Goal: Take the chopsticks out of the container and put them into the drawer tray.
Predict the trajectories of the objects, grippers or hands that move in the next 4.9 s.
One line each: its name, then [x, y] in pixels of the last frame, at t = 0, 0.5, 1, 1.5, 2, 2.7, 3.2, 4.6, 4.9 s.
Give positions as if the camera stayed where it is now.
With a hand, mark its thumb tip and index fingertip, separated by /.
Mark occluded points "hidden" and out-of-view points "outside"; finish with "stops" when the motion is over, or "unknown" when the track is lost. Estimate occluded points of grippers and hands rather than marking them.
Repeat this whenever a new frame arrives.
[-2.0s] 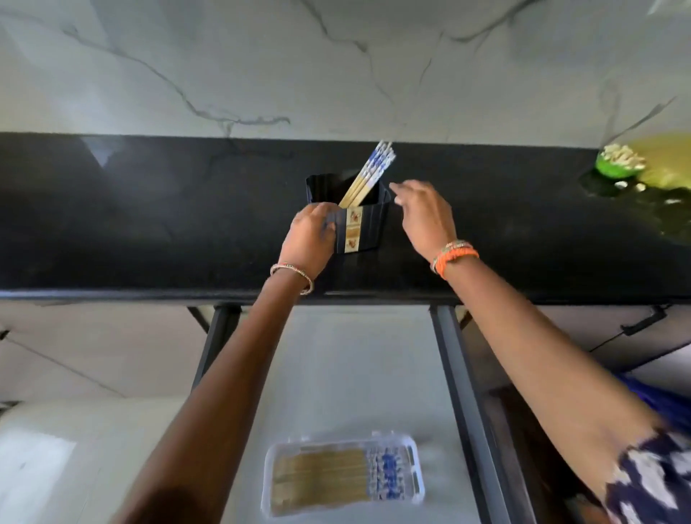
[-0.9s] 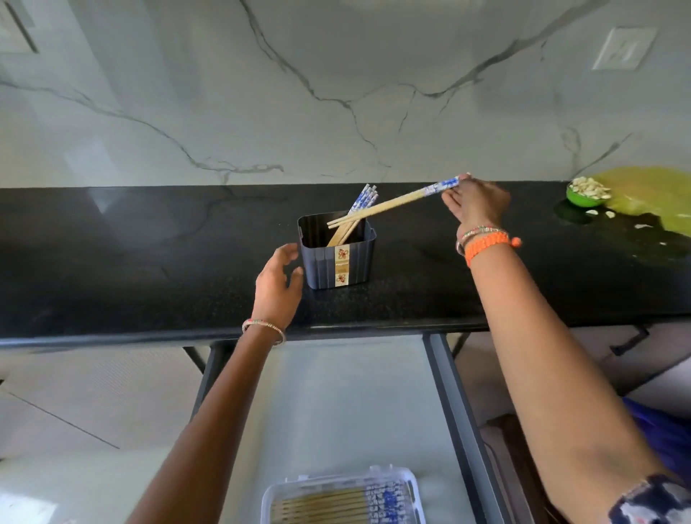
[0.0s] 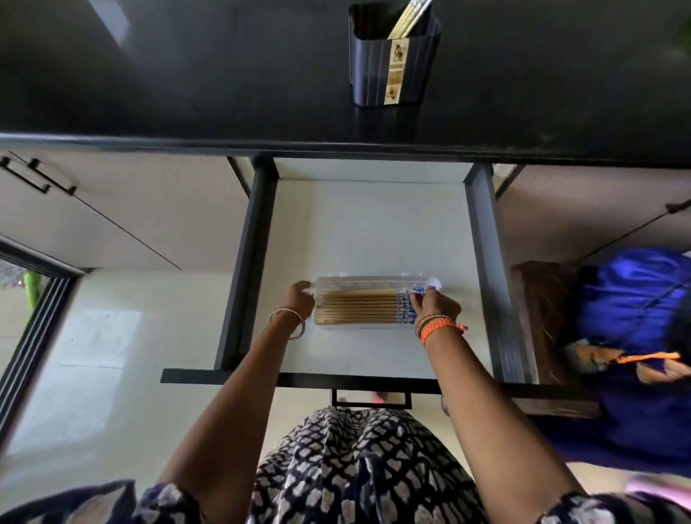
pair of wooden chopsticks with blue-patterned tops: hidden hidden hidden [412, 23] outside [385, 275] [378, 307] hidden hidden
left hand: [306, 301]/[311, 290] [305, 280]/[309, 258] [365, 53]/[364, 18] [368, 52]/[366, 43] [358, 40]/[345, 10] [302, 278]/[306, 284] [311, 303]/[310, 301] [321, 207]/[330, 195] [367, 29]/[373, 11]
right hand: [425, 287]/[419, 293] [407, 276]/[407, 273] [470, 7]/outside outside outside [447, 261]/[441, 259] [425, 290]/[421, 291] [409, 202]/[383, 199] outside

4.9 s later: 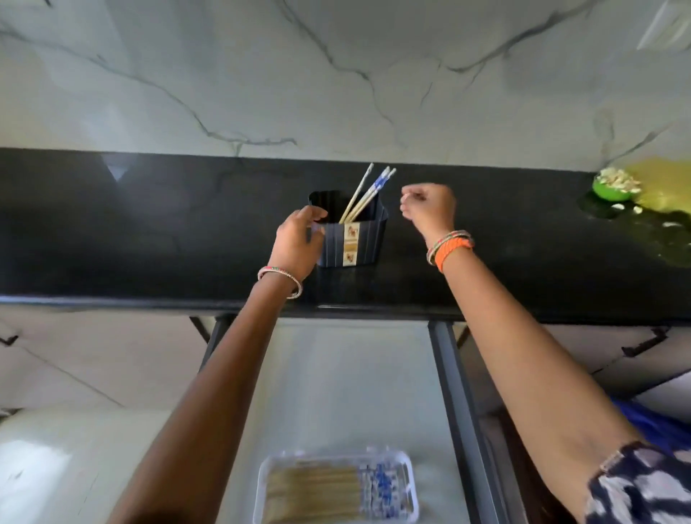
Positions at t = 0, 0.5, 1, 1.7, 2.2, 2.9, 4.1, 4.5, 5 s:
pair of wooden chopsticks with blue-patterned tops: hidden [362, 204] [369, 204] [361, 309] [341, 491] hidden hidden hidden hidden
pair of wooden chopsticks with blue-patterned tops: hidden hidden hidden [365, 217] [365, 217] [365, 217] [353, 202] [372, 186] [342, 440]
left hand: [317, 230]/[323, 215] [329, 230]/[332, 222] [331, 231]/[335, 224] [277, 344]/[283, 334] [259, 490]/[250, 469] [260, 516]/[260, 485] [312, 221]/[322, 210] [298, 224]/[309, 213] [246, 454]/[264, 436]
right hand: [410, 204]/[399, 201] [382, 172]/[384, 174] [390, 173]/[395, 176] [455, 278]/[450, 281] [414, 474]/[412, 473] [390, 497]/[388, 477] [369, 170]/[368, 170] [417, 150]/[416, 146] [429, 446]/[425, 443]

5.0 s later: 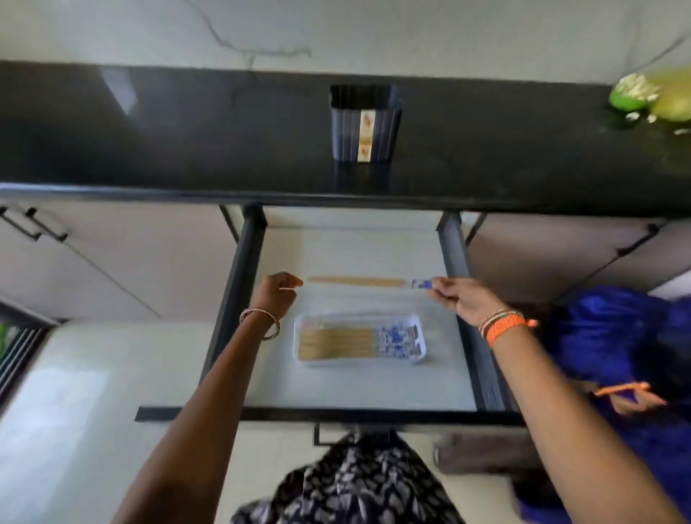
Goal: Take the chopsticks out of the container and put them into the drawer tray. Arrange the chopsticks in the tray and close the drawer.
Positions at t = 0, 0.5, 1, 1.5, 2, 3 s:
pair of wooden chopsticks with blue-patterned tops: [367, 282] [354, 337] hidden hidden hidden hidden
kitchen drawer with dark sides and black handle: [351, 313] [351, 313] [351, 313] [351, 313] [351, 292] [353, 251]
left hand: [287, 296]/[300, 286] [292, 342]/[299, 331] [318, 364]/[323, 350] [321, 372]/[323, 370] [333, 381]/[333, 376] [344, 224]/[343, 207]
right hand: [438, 290]/[436, 283] [409, 334]/[412, 333] [394, 357]/[383, 358] [381, 374]/[382, 380] [390, 382]/[387, 387] [382, 213]/[371, 157]

